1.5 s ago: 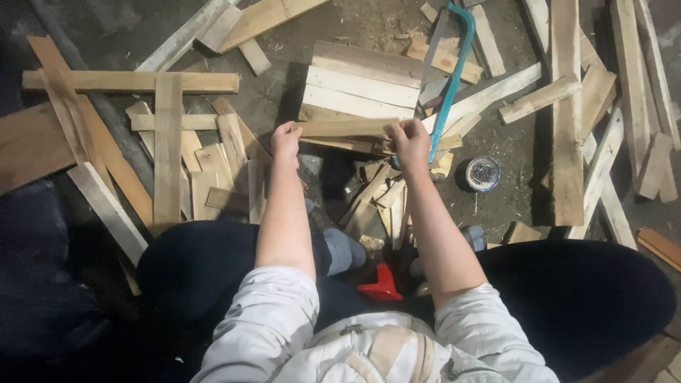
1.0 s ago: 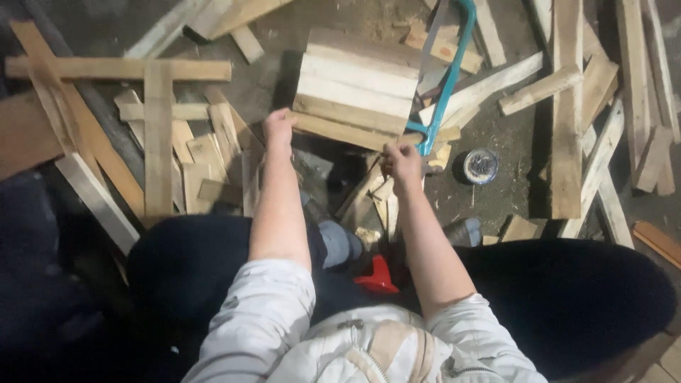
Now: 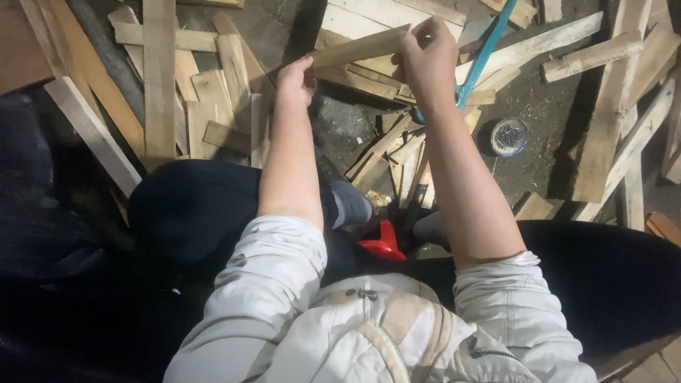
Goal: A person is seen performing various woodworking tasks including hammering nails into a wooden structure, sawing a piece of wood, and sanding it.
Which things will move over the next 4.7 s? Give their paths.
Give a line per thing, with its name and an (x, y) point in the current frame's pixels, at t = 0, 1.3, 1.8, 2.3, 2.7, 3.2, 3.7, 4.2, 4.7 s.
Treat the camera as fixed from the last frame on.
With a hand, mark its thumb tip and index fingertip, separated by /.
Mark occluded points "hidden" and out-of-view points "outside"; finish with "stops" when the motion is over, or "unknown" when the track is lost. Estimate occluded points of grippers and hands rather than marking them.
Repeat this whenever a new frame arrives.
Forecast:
short tan wooden slat: (360, 49) (369, 59) (367, 78) (361, 83) (362, 82) (362, 77) (364, 85) (361, 79) (370, 64)
left hand: (310, 59)/(308, 57) (311, 53)/(307, 51) (315, 50)/(310, 47) (301, 51)/(300, 55) (311, 52)/(308, 48) (309, 41)/(308, 50) (321, 51)/(307, 62) (315, 48)/(312, 52) (312, 27)/(313, 32)
right hand: (410, 42)/(409, 40) (423, 65)/(422, 60) (423, 98)/(428, 105) (414, 106)/(418, 110) (420, 99)/(416, 109) (414, 82)/(414, 90) (419, 98)/(424, 100) (420, 87)/(419, 98) (432, 82)/(425, 98)

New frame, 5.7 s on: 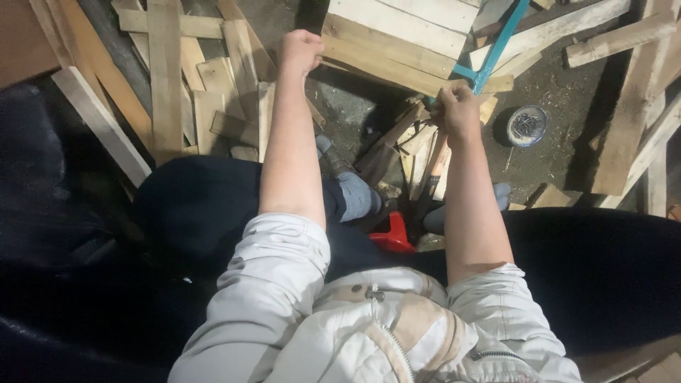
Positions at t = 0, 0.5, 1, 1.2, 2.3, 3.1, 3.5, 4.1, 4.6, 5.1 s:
claw hammer: (436, 165) (436, 165) (436, 165) (436, 165) (436, 165) (454, 153) (504, 130) (479, 121) (495, 120) (500, 125)
left hand: (320, 48)/(322, 42) (319, 47)/(323, 43) (319, 41)/(321, 50) (319, 45)/(321, 43) (322, 41)/(320, 46) (419, 89)/(429, 65) (422, 90)/(430, 74) (427, 87)/(429, 71) (421, 87)/(430, 67) (404, 80)/(404, 43)
right hand: (444, 89)/(446, 96) (442, 88)/(437, 96) (443, 84)/(442, 90) (443, 84)/(442, 91) (440, 79)/(441, 88) (444, 162)/(446, 162) (483, 143)/(475, 149) (461, 139)/(466, 138) (467, 136)/(490, 118) (480, 137)/(472, 148)

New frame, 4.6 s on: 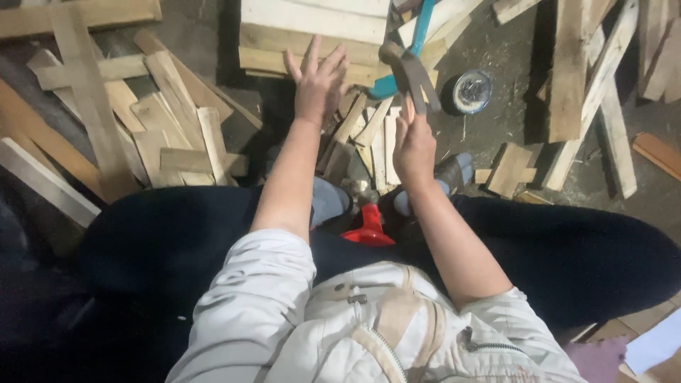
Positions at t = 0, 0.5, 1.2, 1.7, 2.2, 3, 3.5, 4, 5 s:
claw hammer: (411, 104) (413, 105) (259, 72) (299, 74) (243, 65) (254, 49) (262, 63) (323, 99) (383, 114)
left hand: (349, 81)/(350, 60) (327, 79)/(316, 43) (215, 64)/(226, 61) (230, 52)/(236, 61) (230, 51)/(240, 63) (237, 63)/(242, 63) (238, 62)/(239, 66) (245, 60)/(244, 65) (295, 31)/(246, 6)
right hand: (399, 122)/(416, 99) (406, 121)/(404, 132) (295, 97)/(258, 50) (314, 96)/(308, 57) (229, 45)/(243, 37) (289, 77)/(247, 35) (284, 85)/(250, 58) (333, 123)/(313, 87) (381, 135)/(384, 101)

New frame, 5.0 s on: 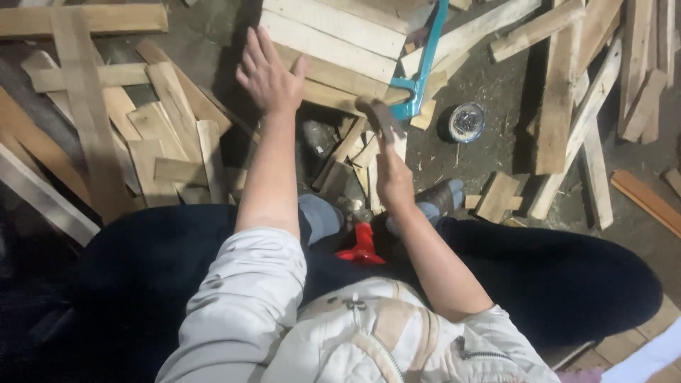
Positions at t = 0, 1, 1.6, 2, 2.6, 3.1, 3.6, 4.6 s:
short tan wooden slat: (317, 94) (318, 95) (306, 114) (297, 119) (286, 124) (275, 129) (274, 139) (271, 173)
slatted wooden box: (332, 48) (333, 37) (291, 23) (280, 74) (304, 94) (293, 55) (291, 71) (214, 119)
claw hammer: (385, 140) (400, 165) (400, 165) (400, 165) (400, 165) (400, 165) (400, 165) hidden
left hand: (304, 54)/(258, 27) (274, 11)/(253, 16) outside (330, 89)/(310, 38) outside (267, 34)/(256, 51) (278, 70)/(269, 66) (173, 78)/(169, 74)
right hand: (382, 160)/(388, 129) (396, 85)/(415, 79) (361, 60)/(347, 79) (440, 71)/(438, 46) (541, 258)/(537, 220) (489, 238)/(473, 198) (475, 246)/(477, 183) (506, 270)/(499, 214)

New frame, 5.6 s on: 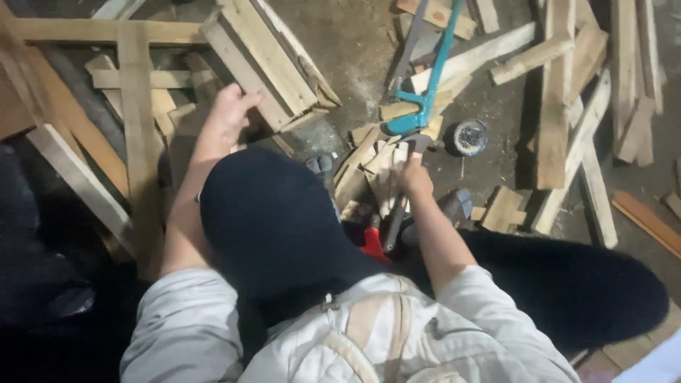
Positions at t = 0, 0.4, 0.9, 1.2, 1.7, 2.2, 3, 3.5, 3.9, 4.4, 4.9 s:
short tan wooden slat: hidden hidden hidden hidden hidden hidden hidden (282, 131) (236, 209) (207, 287) (189, 310)
slatted wooden box: (268, 62) (264, 66) (260, 54) (260, 56) (264, 68) (255, 72) (247, 64) (226, 88) (159, 186) (135, 342) outside
claw hammer: (409, 172) (420, 164) (330, 144) (316, 145) (330, 134) (406, 160) hidden hidden hidden hidden hidden
left hand: (263, 93)/(255, 88) (266, 87)/(258, 89) (267, 86)/(259, 91) (268, 88)/(261, 89) (270, 95)/(261, 97) (322, 82)/(269, 30) (298, 82)/(212, 60) (215, 110)/(186, 122) (181, 225)/(194, 220) (187, 360)/(188, 341) (151, 308)/(97, 325)
right hand: (394, 167)/(408, 166) (410, 165)/(418, 164) (324, 171)/(315, 167) (316, 167)/(301, 133) (333, 160)/(325, 135) (393, 169)/(409, 148) (312, 67)/(319, 91) (292, 78)/(299, 94) (198, 156)/(203, 136) (242, 149)/(225, 136) (423, 127)/(435, 115)

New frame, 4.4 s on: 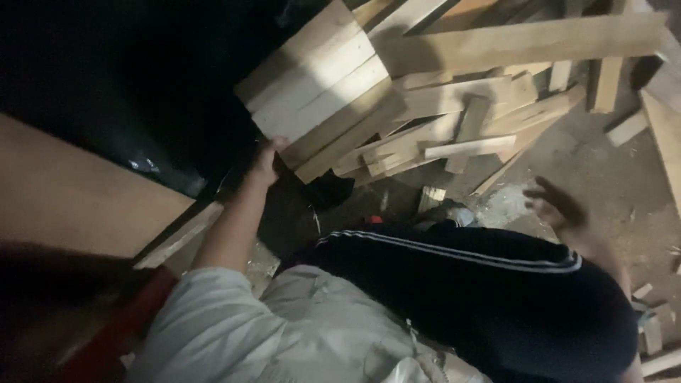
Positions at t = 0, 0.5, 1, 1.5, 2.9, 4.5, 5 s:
short tan wooden slat: (349, 138) (364, 156) hidden hidden hidden hidden hidden
slatted wooden box: (319, 94) (349, 119) (420, 206) hidden hidden hidden hidden
left hand: (286, 140)/(291, 126) (372, 120)/(367, 74) (546, 158)/(563, 132) (539, 366)/(570, 361) (559, 328)/(575, 314) unknown
right hand: (545, 208)/(546, 179) (562, 363)/(566, 366) outside outside outside (492, 340)/(492, 333) (496, 319)/(490, 317)

